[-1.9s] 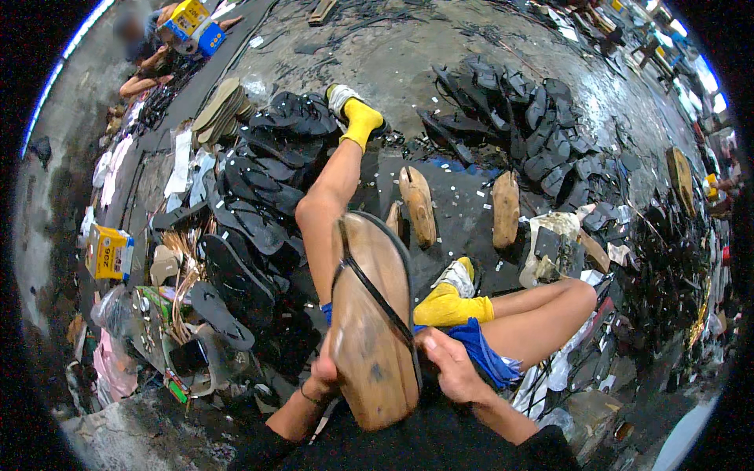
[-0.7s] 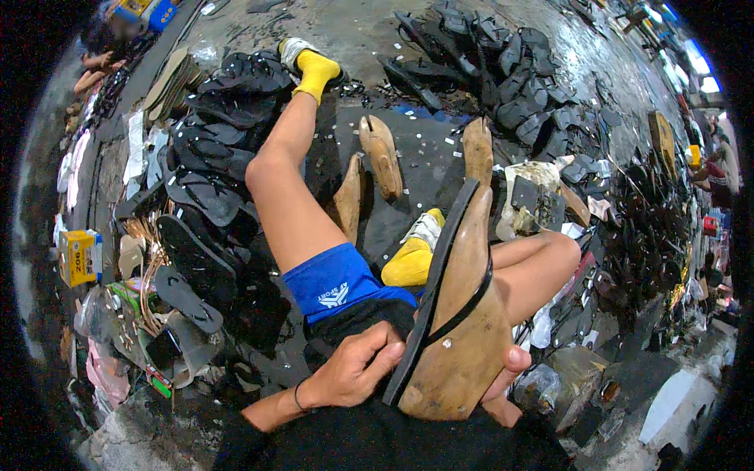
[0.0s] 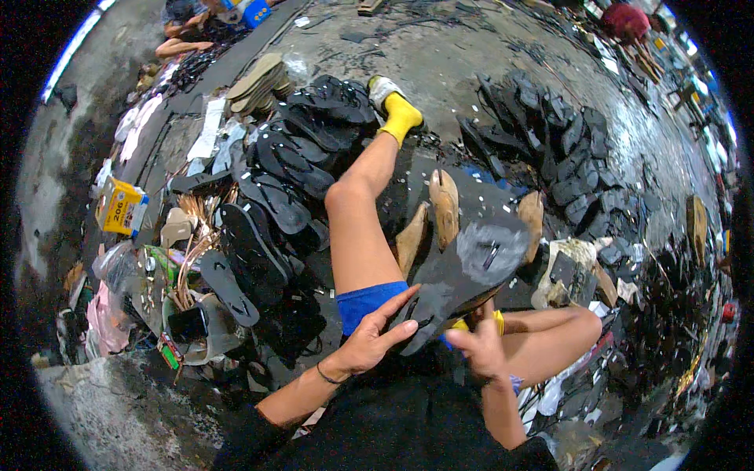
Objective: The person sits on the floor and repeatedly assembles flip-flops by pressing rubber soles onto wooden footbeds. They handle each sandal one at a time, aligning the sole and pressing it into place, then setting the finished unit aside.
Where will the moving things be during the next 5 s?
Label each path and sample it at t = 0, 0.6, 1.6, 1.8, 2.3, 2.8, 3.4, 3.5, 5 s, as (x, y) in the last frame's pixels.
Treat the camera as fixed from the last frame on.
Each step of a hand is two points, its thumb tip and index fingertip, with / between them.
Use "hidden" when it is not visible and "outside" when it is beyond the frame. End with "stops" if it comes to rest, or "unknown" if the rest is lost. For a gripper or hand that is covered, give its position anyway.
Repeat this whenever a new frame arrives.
wooden shoe last: (481, 297) (427, 261) (484, 220) (491, 215) stops
wooden shoe last: (530, 224) (530, 224) (530, 224) (530, 224) (530, 224) (530, 224) (525, 251) (522, 258) (418, 286)
black flip-flop: (462, 280) (388, 250) hidden hidden hidden hidden hidden hidden hidden
black flip-flop: (481, 148) (481, 148) (450, 144) (402, 214) (427, 357) (419, 365) (438, 292) (433, 289) (425, 268)
left hand: (414, 326)/(417, 291) (362, 236)/(400, 216) (393, 195)/(377, 175) (399, 207)/(378, 181) (403, 391)/(420, 355) (399, 394)/(414, 370) (439, 309)/(444, 293) (437, 300)/(441, 286) (403, 302)/(412, 262)
right hand: (446, 334)/(468, 284) (433, 295)/(450, 257) (471, 190)/(477, 173) (438, 281)/(438, 257) (448, 395)/(436, 354) (433, 403)/(421, 380) (536, 268)/(526, 263) (535, 281)/(518, 274) (428, 339)/(429, 315)

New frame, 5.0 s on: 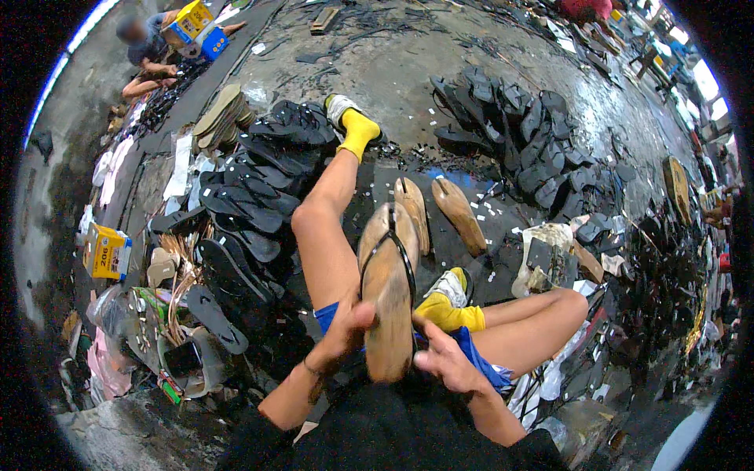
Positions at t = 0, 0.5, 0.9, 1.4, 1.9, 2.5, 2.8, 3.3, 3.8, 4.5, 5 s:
wooden shoe last: (388, 294) (402, 328) (453, 345) (473, 360) hidden hidden hidden (389, 253) (497, 240) (507, 255) (507, 255)
black flip-flop: (388, 277) (414, 311) (435, 319) (460, 326) (425, 296) (428, 309) (424, 300) (394, 244) (398, 254) (205, 246) hidden
black flip-flop: (464, 141) (464, 141) (464, 141) (464, 141) (464, 141) (464, 141) (464, 141) (464, 141) (464, 141) (464, 141) (427, 131)
left hand: (370, 312)/(380, 272) (408, 343)/(402, 429) (411, 330)/(404, 319) (413, 373)/(403, 389) (399, 347)/(392, 308) (400, 358)/(394, 322) (395, 352)/(387, 315) (430, 174)/(427, 162) (363, 217)/(415, 220) (212, 261)/(192, 253) (289, 246)/(278, 227)
right hand: (403, 344)/(404, 321) (422, 357)/(397, 349) (490, 370)/(437, 320) (491, 381)/(450, 337) (475, 292)/(458, 268) (453, 291)/(454, 270) (451, 283)/(450, 261) (413, 300)/(432, 267) (493, 261)/(504, 244) (446, 180)/(456, 165) (439, 149)/(439, 139)

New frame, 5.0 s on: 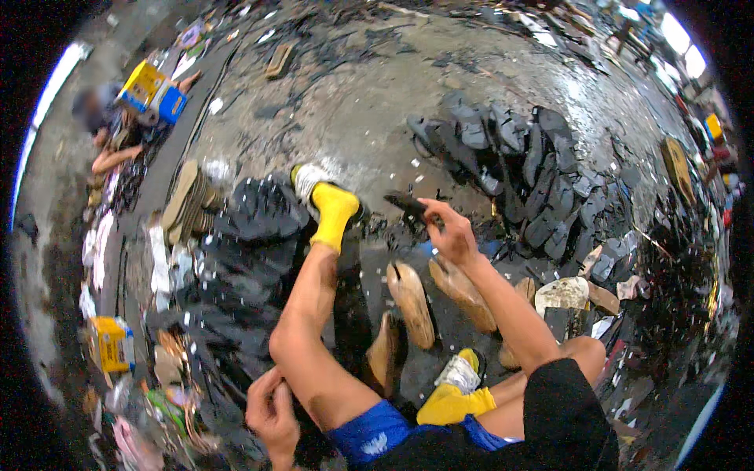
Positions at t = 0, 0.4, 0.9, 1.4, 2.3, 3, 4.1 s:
wooden shoe last: (383, 353) (383, 353) (383, 353) (383, 353) (398, 338) (377, 426) (371, 414)
black flip-flop: (413, 207) outside outside outside (373, 427) (373, 411) (355, 412)
left hand: (284, 391)/(268, 374) outside/(407, 464) outside outside (377, 423)/(385, 403) (333, 418)/(375, 397) (333, 415)/(378, 394)
right hand: (432, 227)/(430, 217) outside/(427, 461) outside outside (404, 361)/(413, 337) outside/(410, 439) (382, 450)/(388, 421)

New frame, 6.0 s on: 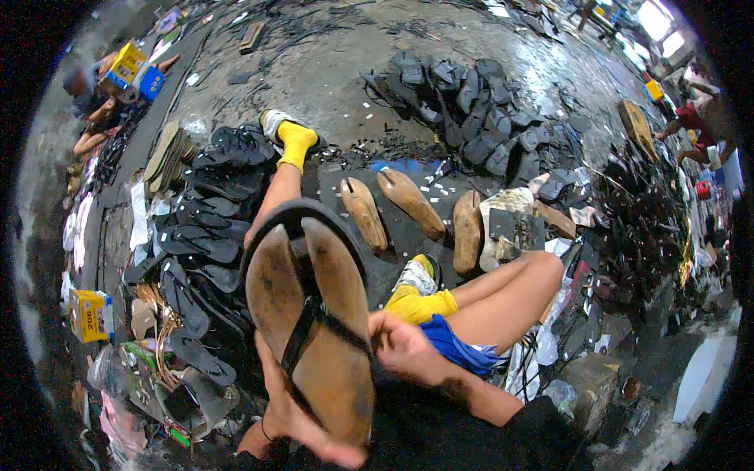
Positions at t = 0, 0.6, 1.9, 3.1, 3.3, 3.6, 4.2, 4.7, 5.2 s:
wooden shoe last: (316, 330) (448, 360) (387, 312) (347, 265) stops
black flip-flop: (309, 309) (413, 335) (350, 293) (182, 214) hidden hidden hidden hidden hidden
black flip-flop: hidden hidden hidden hidden hidden (494, 152) (447, 129) (368, 370) (364, 373)
left hand: (355, 379)/(343, 402) (389, 369)/(380, 385) (340, 347)/(338, 311) (195, 226)/(173, 213) (192, 237)/(168, 225) (237, 218)/(218, 201) (348, 199)/(324, 162) (361, 386)/(370, 359) (350, 387)/(359, 368)
right hand: (389, 371)/(356, 326) (481, 368)/(426, 333) (362, 344)/(383, 280) (419, 164)/(432, 154) (446, 178)/(460, 170) (472, 170)/(485, 167) (465, 195)/(460, 183) (402, 386)/(377, 342) (405, 388)/(379, 365)

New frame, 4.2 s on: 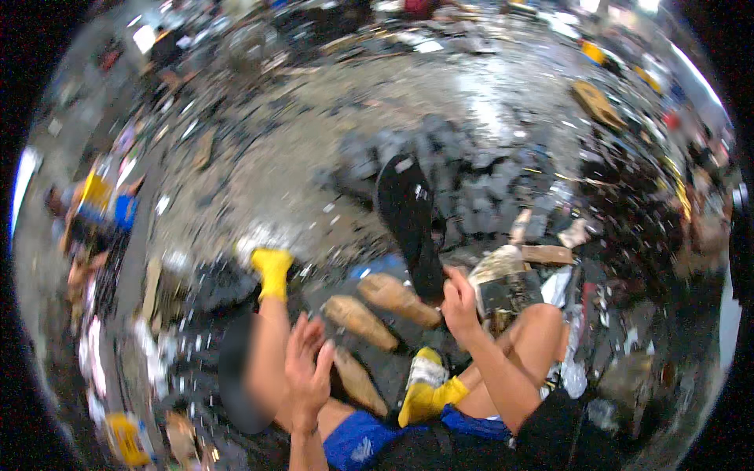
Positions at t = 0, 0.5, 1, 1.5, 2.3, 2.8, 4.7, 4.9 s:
wooden shoe last: (458, 314) (458, 314) (458, 314) (457, 305) (400, 441) (342, 416) (459, 456) (461, 449)
black flip-flop: (410, 224) outside outside (331, 446) (321, 399) (333, 410) (425, 451) (428, 440)
left hand: (332, 349)/(298, 316) outside outside (332, 443)/(322, 432) (319, 404)/(342, 389) (318, 419)/(341, 398) outside outside
right hand: (448, 285)/(440, 274) outside/(393, 466) outside (440, 348)/(451, 326) (436, 456)/(428, 424) (366, 453)/(368, 419) outside/(447, 442) outside/(448, 434)

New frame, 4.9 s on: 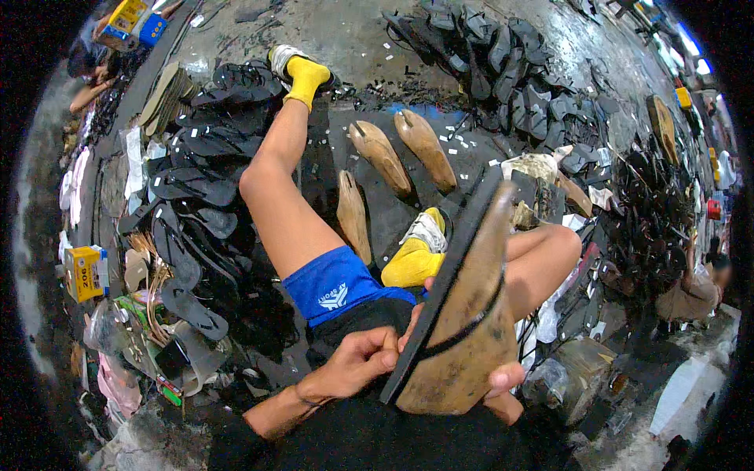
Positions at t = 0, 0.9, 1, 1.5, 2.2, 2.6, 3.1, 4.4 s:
wooden shoe last: (425, 150) (425, 150) (425, 150) (425, 150) (425, 150) (425, 150) (425, 150) (387, 276)
wooden shoe last: (465, 318) (392, 232) (361, 226) (489, 172) (482, 177) stops
black flip-flop: (439, 286) (350, 240) (321, 234) (166, 201) hidden hidden hidden hidden
black flip-flop: hidden hidden hidden hidden (487, 32) (385, 243) (387, 349) (313, 219)
left hand: (402, 355)/(400, 354) (328, 272)/(353, 236) (308, 239)/(345, 211) (168, 206)/(162, 194) (363, 163)/(357, 140) (378, 255)/(371, 195) (375, 369)/(388, 333) (306, 220)/(338, 211)
right hand: (493, 361)/(452, 295) (393, 273)/(408, 230) (384, 277)/(397, 227) (480, 194)/(499, 178) (498, 69)/(512, 61) (430, 280)/(439, 231) (435, 366)/(395, 335) (427, 308)/(413, 283)

